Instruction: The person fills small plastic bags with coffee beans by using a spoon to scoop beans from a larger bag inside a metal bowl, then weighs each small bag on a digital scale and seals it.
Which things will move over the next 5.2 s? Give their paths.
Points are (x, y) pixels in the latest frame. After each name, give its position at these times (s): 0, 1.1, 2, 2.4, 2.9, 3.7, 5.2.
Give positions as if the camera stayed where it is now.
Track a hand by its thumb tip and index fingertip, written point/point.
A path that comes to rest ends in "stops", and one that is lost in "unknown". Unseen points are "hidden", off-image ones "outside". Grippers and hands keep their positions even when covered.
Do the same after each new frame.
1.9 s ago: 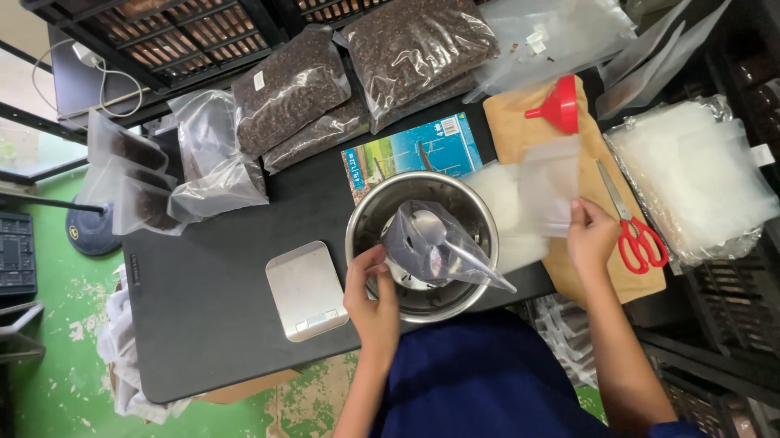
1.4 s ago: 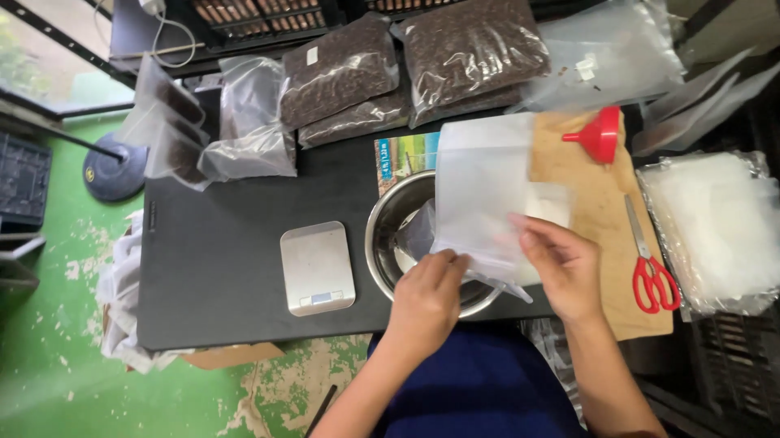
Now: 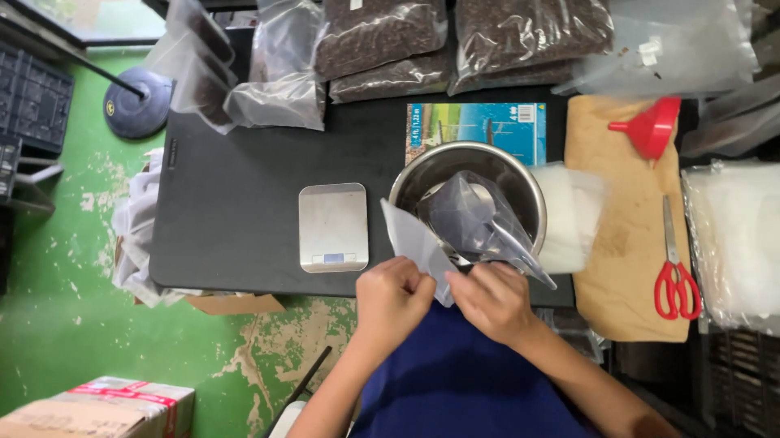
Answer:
small translucent zip pouch: (418, 249) (437, 255) (439, 257) (446, 276) (451, 293) (389, 293) (426, 248)
long metal spoon: (506, 237) (506, 237) (506, 237) (506, 237) (510, 244) (524, 208) (517, 211)
large clear bag of beans: (473, 219) (473, 219) (473, 219) (473, 219) (473, 219) (471, 213) (472, 200)
left hand: (421, 278)/(411, 298) (382, 244)/(367, 219) (376, 240)/(374, 246) (376, 264)/(372, 264) (450, 322)/(441, 265) (358, 255)/(413, 242) (391, 223)/(435, 210)
right hand: (452, 279)/(452, 283) (462, 291)/(476, 253) (477, 296)/(479, 268) (484, 321)/(487, 274) (531, 281)/(531, 279) (536, 206)/(535, 197) (522, 202)/(514, 208)

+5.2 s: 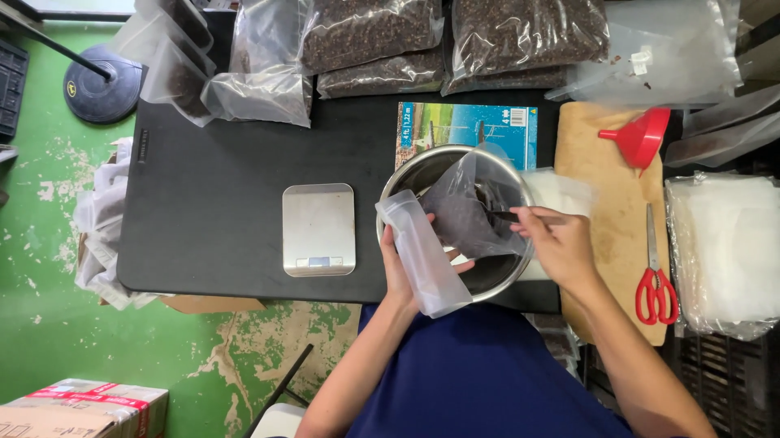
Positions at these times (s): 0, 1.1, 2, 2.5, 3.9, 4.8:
small translucent zip pouch: (422, 253) (424, 227) (425, 241) (446, 246) (451, 216) (439, 243)
long metal spoon: (512, 215) (599, 215) (543, 217) (521, 217) (552, 250) (499, 241)
large clear bag of beans: (473, 207) (493, 217) (488, 214) (479, 216) (502, 212) (490, 210)
left hand: (386, 227)/(431, 213) (427, 250)/(420, 197) (432, 242)/(404, 207) (445, 236)/(423, 212) (464, 249)/(430, 179) (441, 229)/(409, 205)
right hand: (522, 209)/(512, 214) (647, 206)/(630, 216) (531, 207)/(527, 206) (522, 212)/(505, 218) (582, 273)/(565, 257) (488, 249)/(483, 240)

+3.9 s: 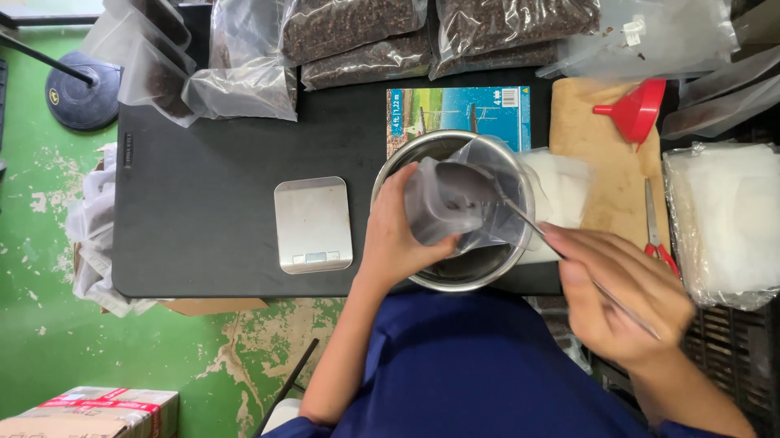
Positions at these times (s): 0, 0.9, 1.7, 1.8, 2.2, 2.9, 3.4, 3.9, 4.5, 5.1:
small translucent zip pouch: (439, 204) (431, 232) (430, 213) (436, 213) (444, 209) (433, 229) (424, 226) (439, 209) (399, 209) (294, 219)
long metal spoon: (540, 234) (490, 226) (591, 196) (598, 199) (579, 244) (488, 209) (545, 217) (597, 210) (642, 233) (572, 224)
left hand: (454, 237)/(415, 167) (431, 218)/(399, 195) (437, 239)/(414, 184) (445, 240)/(425, 181) (459, 243)/(420, 175) (438, 228)/(408, 199) (438, 232)/(399, 194) (448, 237)/(425, 176) (419, 234)/(369, 182) (327, 225)/(249, 211)
right hand: (571, 256)/(553, 241) (479, 235)/(474, 226) (636, 192)/(610, 198) (648, 194)/(625, 205) (615, 292)/(610, 269) (483, 213)/(477, 207) (573, 213)/(555, 212) (646, 211)/(620, 215) (711, 291)/(688, 260) (613, 227)/(599, 220)

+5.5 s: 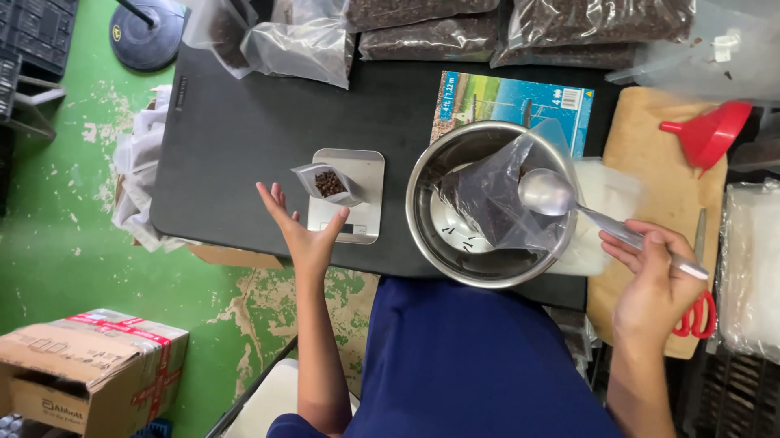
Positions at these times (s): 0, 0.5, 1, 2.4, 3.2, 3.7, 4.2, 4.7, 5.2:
small translucent zip pouch: (329, 185) (326, 187) (422, 213) (361, 185) (333, 187) stops
long metal spoon: (609, 225) (626, 224) (479, 241) (646, 234) (652, 243) (643, 252) (547, 222) (598, 242) (572, 246)
large clear bag of beans: (506, 195) (506, 195) (506, 195) (506, 195) (506, 195) (506, 195) (508, 198) (501, 194) (487, 195)
left hand: (344, 207)/(259, 186) (354, 200)/(273, 173) (442, 229)/(398, 173) (377, 202)/(347, 157) (330, 213)/(231, 194) (333, 213)/(242, 181) (351, 219)/(281, 160) (327, 214)/(256, 162) (309, 211)/(246, 167)
right hand: (654, 233)/(635, 229) (683, 245)/(659, 235) (508, 301)/(490, 279) (703, 277)/(680, 259) (710, 290)/(694, 274) (710, 300)/(687, 281) (562, 221)/(547, 221) (642, 259)/(625, 259) (617, 275)/(610, 269)

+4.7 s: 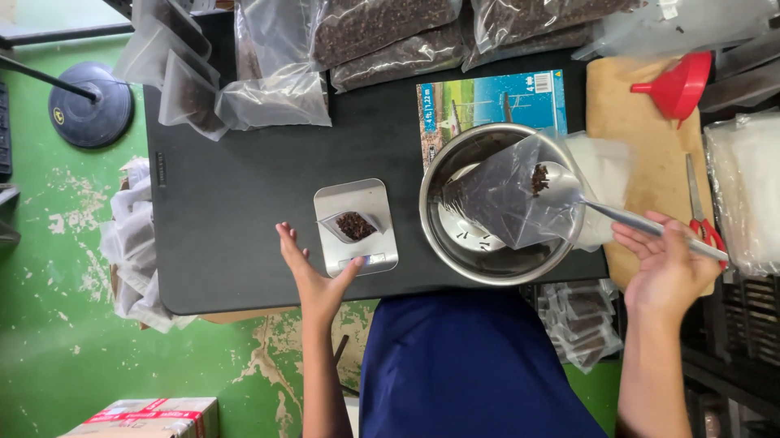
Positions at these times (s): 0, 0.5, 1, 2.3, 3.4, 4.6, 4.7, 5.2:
small translucent zip pouch: (352, 226) (352, 226) (352, 226) (352, 226) (352, 226) (360, 221) (388, 217) (451, 223)
long metal spoon: (622, 217) (606, 232) (407, 241) (623, 227) (649, 239) (564, 232) (572, 234) (590, 237)
left hand: (359, 257)/(277, 226) (343, 260)/(269, 234) (322, 291)/(243, 283) (328, 269)/(262, 249) (333, 264)/(270, 242) (387, 226)/(319, 213) (402, 227)/(351, 201) (455, 249)/(423, 188)
right hand: (669, 223)/(652, 226) (658, 248)/(651, 244) (446, 244)/(432, 236) (677, 232)/(662, 238) (724, 261)/(696, 253) (622, 233)/(602, 233) (632, 237)/(609, 239) (650, 242)/(622, 239)

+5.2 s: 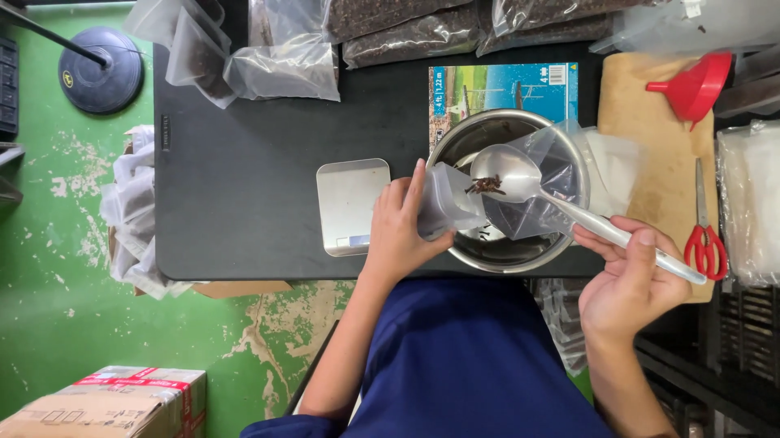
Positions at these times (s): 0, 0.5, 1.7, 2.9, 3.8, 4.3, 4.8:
small translucent zip pouch: (447, 202) (385, 206) (449, 257) (340, 207) (339, 204) (339, 206) (222, 145)
long metal spoon: (585, 219) (659, 229) (539, 231) stops
small translucent zip pouch: (609, 178) (609, 178) (609, 178) (609, 178) (673, 183) (736, 255) (738, 236)
left hand: (449, 230)/(422, 164) (396, 229)/(363, 179) (449, 242)/(446, 234) (349, 221)/(332, 195) (332, 243)/(283, 213) (337, 216)/(331, 198) (212, 158)/(211, 147)
right hand: (646, 230)/(618, 228) (721, 264)/(702, 250) (469, 241)/(473, 244) (631, 219)/(636, 210) (680, 222)/(673, 226) (718, 265)/(717, 256) (736, 250)/(726, 244)

